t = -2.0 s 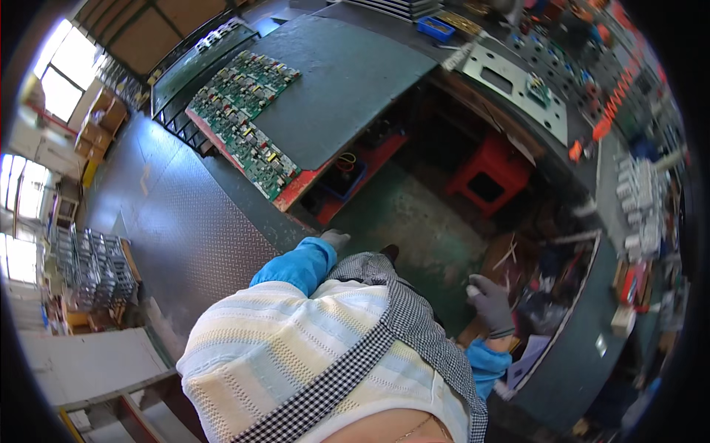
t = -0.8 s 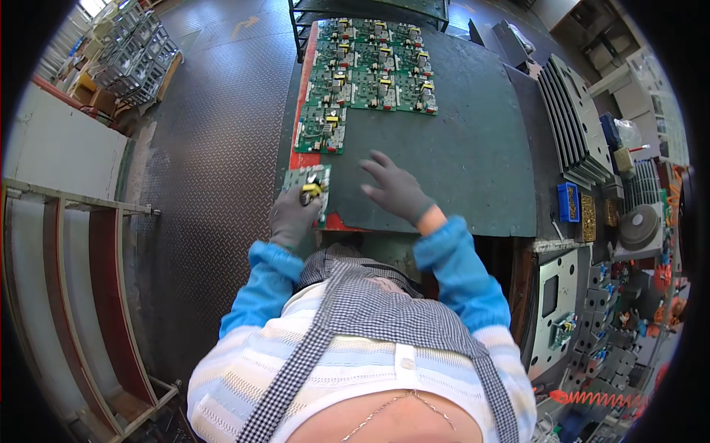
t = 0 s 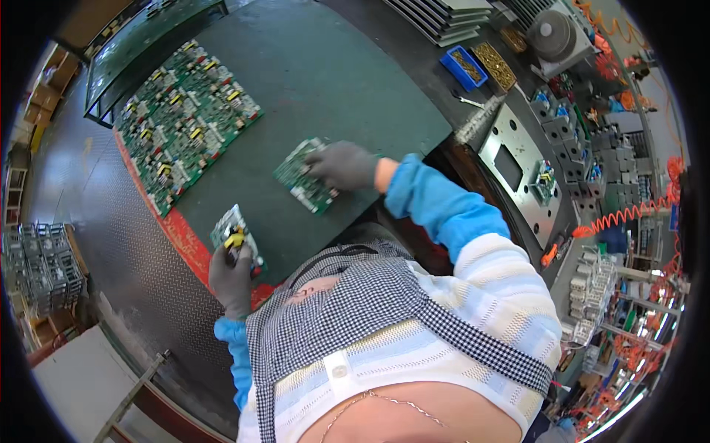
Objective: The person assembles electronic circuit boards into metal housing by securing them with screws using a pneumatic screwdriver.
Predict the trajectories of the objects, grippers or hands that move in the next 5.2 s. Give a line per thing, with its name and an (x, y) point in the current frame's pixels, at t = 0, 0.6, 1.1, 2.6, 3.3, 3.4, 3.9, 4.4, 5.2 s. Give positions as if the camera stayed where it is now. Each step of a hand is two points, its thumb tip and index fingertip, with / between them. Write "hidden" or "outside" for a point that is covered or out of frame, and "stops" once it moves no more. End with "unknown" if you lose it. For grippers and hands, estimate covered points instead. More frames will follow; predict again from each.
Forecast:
green circuit board: (237, 240) (374, 135) (400, 133) stops
green circuit board: (308, 175) (420, 118) (432, 114) stops
row of three green circuit boards: (203, 148) (203, 148) (203, 148) (324, 197) stops
row of three green circuit boards: (179, 115) (179, 115) (179, 115) (179, 115) (183, 118) (187, 115) (315, 90) (383, 85) (387, 76)
row of three green circuit boards: (159, 87) (159, 87) (159, 87) (159, 87) (159, 87) (159, 87) (159, 87) (159, 87) (172, 94)
left hand: (247, 249)/(233, 245) (395, 138)/(376, 132) (334, 117)/(312, 111) (304, 222)/(272, 212) (175, 129)/(147, 132) (178, 129)/(149, 130) (303, 116)/(277, 98) (327, 85)/(314, 79) (161, 102)/(134, 108)
right hand: (327, 183)/(313, 176) (440, 123)/(436, 117) (405, 89)/(394, 72) (382, 172)/(365, 159) (229, 105)/(216, 93) (232, 106)/(222, 94) (370, 92)/(365, 83) (425, 75)/(424, 70) (198, 72)/(193, 58)

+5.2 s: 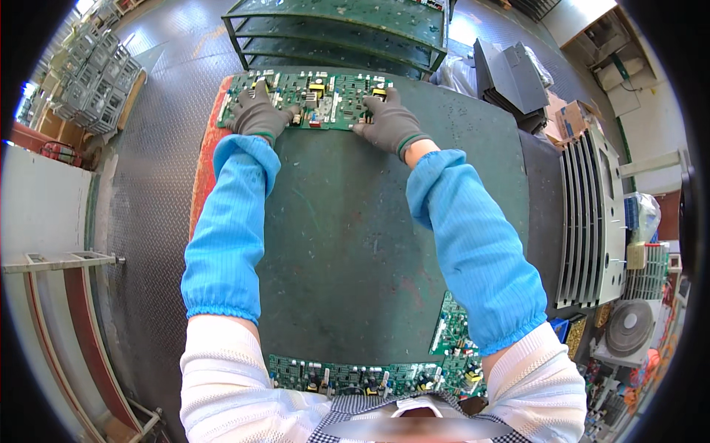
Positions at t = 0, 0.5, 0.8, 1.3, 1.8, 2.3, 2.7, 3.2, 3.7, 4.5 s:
row of three green circuit boards: (311, 100) (332, 247) (317, 288) (367, 262) (333, 226) stops
metal housing panel with mounted circuit board: (525, 400) (525, 400) (525, 400) (525, 400) (494, 428) (491, 411) (483, 405) (485, 418) (493, 424) (486, 420)
left hand: (291, 110)/(258, 85) (310, 279)/(282, 238) (306, 340)/(281, 304) (342, 338)/(324, 303) (448, 414)/(457, 393) (502, 421)/(513, 423) (508, 404)/(511, 407) (514, 405)/(513, 404) (543, 390)/(542, 387) (524, 402)/(528, 397)
right hand: (357, 129)/(366, 102) (404, 309)/(410, 279) (397, 356)/(402, 333) (437, 394)/(456, 378) (469, 436)/(480, 431) outside outside outside stops

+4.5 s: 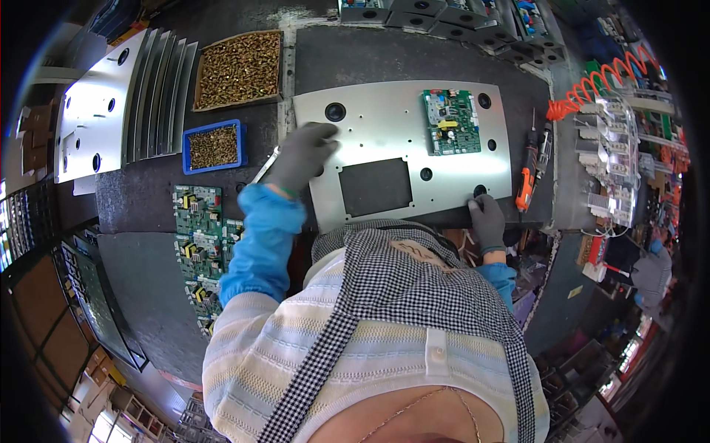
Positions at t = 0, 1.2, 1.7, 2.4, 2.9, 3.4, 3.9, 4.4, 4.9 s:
silver pneumatic screwdriver: (544, 153) (544, 153) (530, 160) (547, 195) (501, 208) (503, 218) (539, 226) (528, 193) (559, 196)
left hand: (330, 144)/(328, 130) (241, 78)/(229, 75) (201, 69)/(200, 65) (332, 46)/(332, 42) (433, 106)/(440, 120) (439, 126)/(438, 126) (407, 210)/(392, 188) (402, 224)/(398, 203) (390, 218)/(380, 198)
right hand: (472, 203)/(478, 198) (522, 202)/(524, 192) (531, 150)/(528, 141) (548, 215)/(537, 201) (509, 240)/(489, 199) (515, 242)/(490, 217) (540, 256)/(525, 223) (519, 214)/(518, 194) (551, 209)/(553, 187)

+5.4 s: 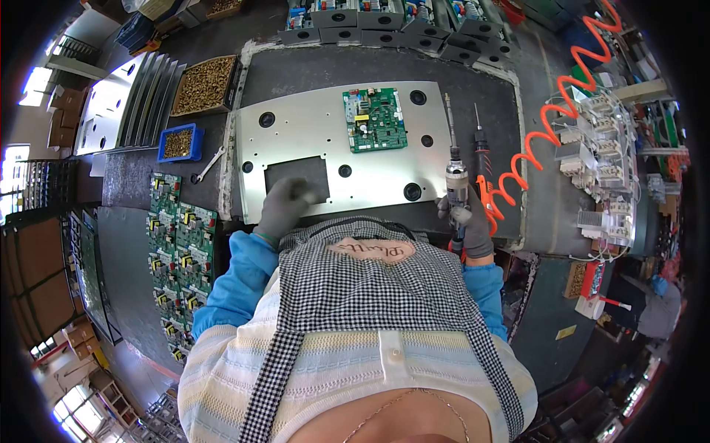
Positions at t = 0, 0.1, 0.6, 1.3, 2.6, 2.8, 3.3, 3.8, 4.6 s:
metal housing panel with mounted circuit board: (342, 150) (342, 150) (342, 150) (349, 139) (366, 113) stops
silver pneumatic screwdriver: (457, 186) (448, 186) (401, 193) (446, 193) (466, 98) (465, 79) (512, 112) (478, 193) (487, 179)
metal module box with circuit board: (301, 18) (301, 18) (301, 18) (301, 18) (313, 7) (322, 19) (382, 36) (362, 26) (370, 25)
left hand: (311, 200)/(305, 183) (294, 182)/(295, 168) (298, 165)/(313, 160) (323, 215)/(299, 203) outside outside (379, 14)/(368, 8) (360, 6)/(353, 5) (363, 11)/(358, 7)
right hand: (453, 211)/(450, 184) (446, 211)/(441, 184) (404, 223)/(393, 191) (441, 226)/(438, 184) (460, 133)/(457, 77) (458, 112)/(460, 63) (512, 154)/(496, 103) (477, 219)/(466, 187) (503, 188)/(475, 187)

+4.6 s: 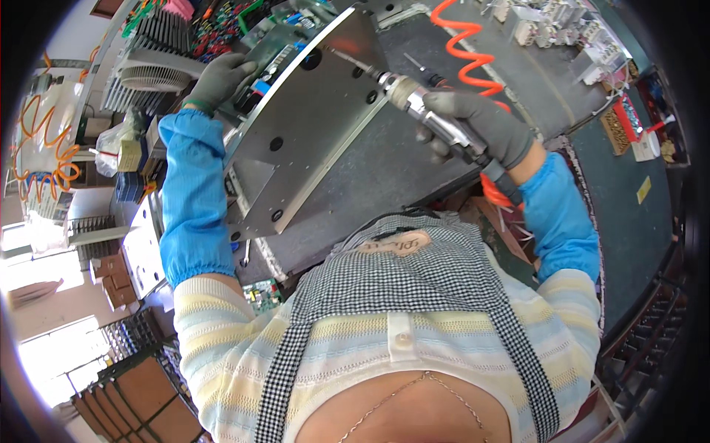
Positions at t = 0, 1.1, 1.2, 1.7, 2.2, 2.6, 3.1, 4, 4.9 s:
silver pneumatic screwdriver: (416, 102) (424, 105) (425, 105) (428, 105) (433, 108) (438, 110) (454, 130) (451, 61) (316, 14)
metal module box with circuit board: (270, 70) (276, 67) (276, 66) (277, 67) (279, 66) (281, 67) (292, 84) hidden hidden
left hand: (253, 67)/(250, 66) (255, 63)/(247, 65) (255, 63)/(248, 67) (256, 67)/(250, 67) (257, 65)/(248, 67) (259, 65)/(250, 69) (274, 66)/(257, 68) (372, 88)/(379, 60) (352, 72)/(346, 34)
right hand: (431, 97)/(418, 116) (433, 95)/(426, 119) (434, 98)/(425, 119) (435, 97)/(425, 118) (442, 102)/(429, 122) (456, 108)/(434, 124) (475, 134)/(445, 140) (476, 60)/(442, 82) outside/(298, 3)

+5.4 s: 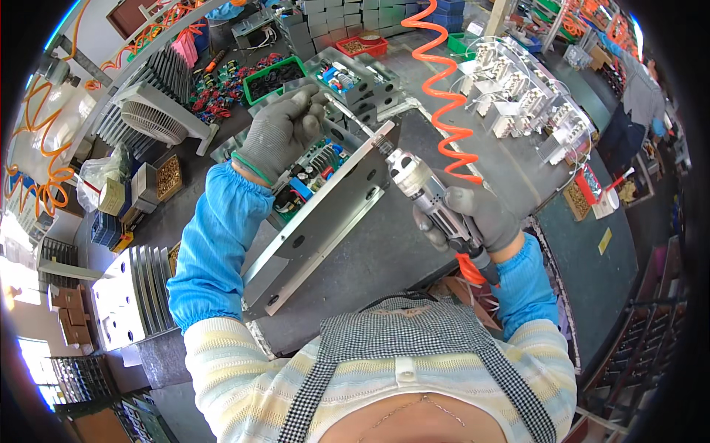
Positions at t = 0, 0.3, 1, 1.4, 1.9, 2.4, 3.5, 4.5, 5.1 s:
silver pneumatic screwdriver: (422, 187) (427, 190) (426, 201) (425, 234) (373, 283) (370, 293) (369, 303) (437, 214) (446, 214)
metal module box with circuit board: (308, 175) (308, 175) (308, 175) (308, 175) (291, 172) (299, 179) (306, 180) (303, 164) (309, 163)
left hand: (299, 93)/(315, 88) (316, 90)/(337, 92) (330, 100)/(343, 112) (296, 102)/(300, 105) (275, 136)/(281, 144) (279, 137)/(289, 149) (284, 132)/(292, 148) (279, 159)/(280, 159) (281, 167)/(279, 167)
right hand: (451, 183)/(412, 188) (451, 196)/(414, 187) (441, 216)/(413, 202) (449, 242)/(414, 234) (383, 308)/(362, 276) (372, 323)/(363, 283) (371, 310)/(362, 310) (447, 216)/(423, 222) (449, 232)/(430, 220)

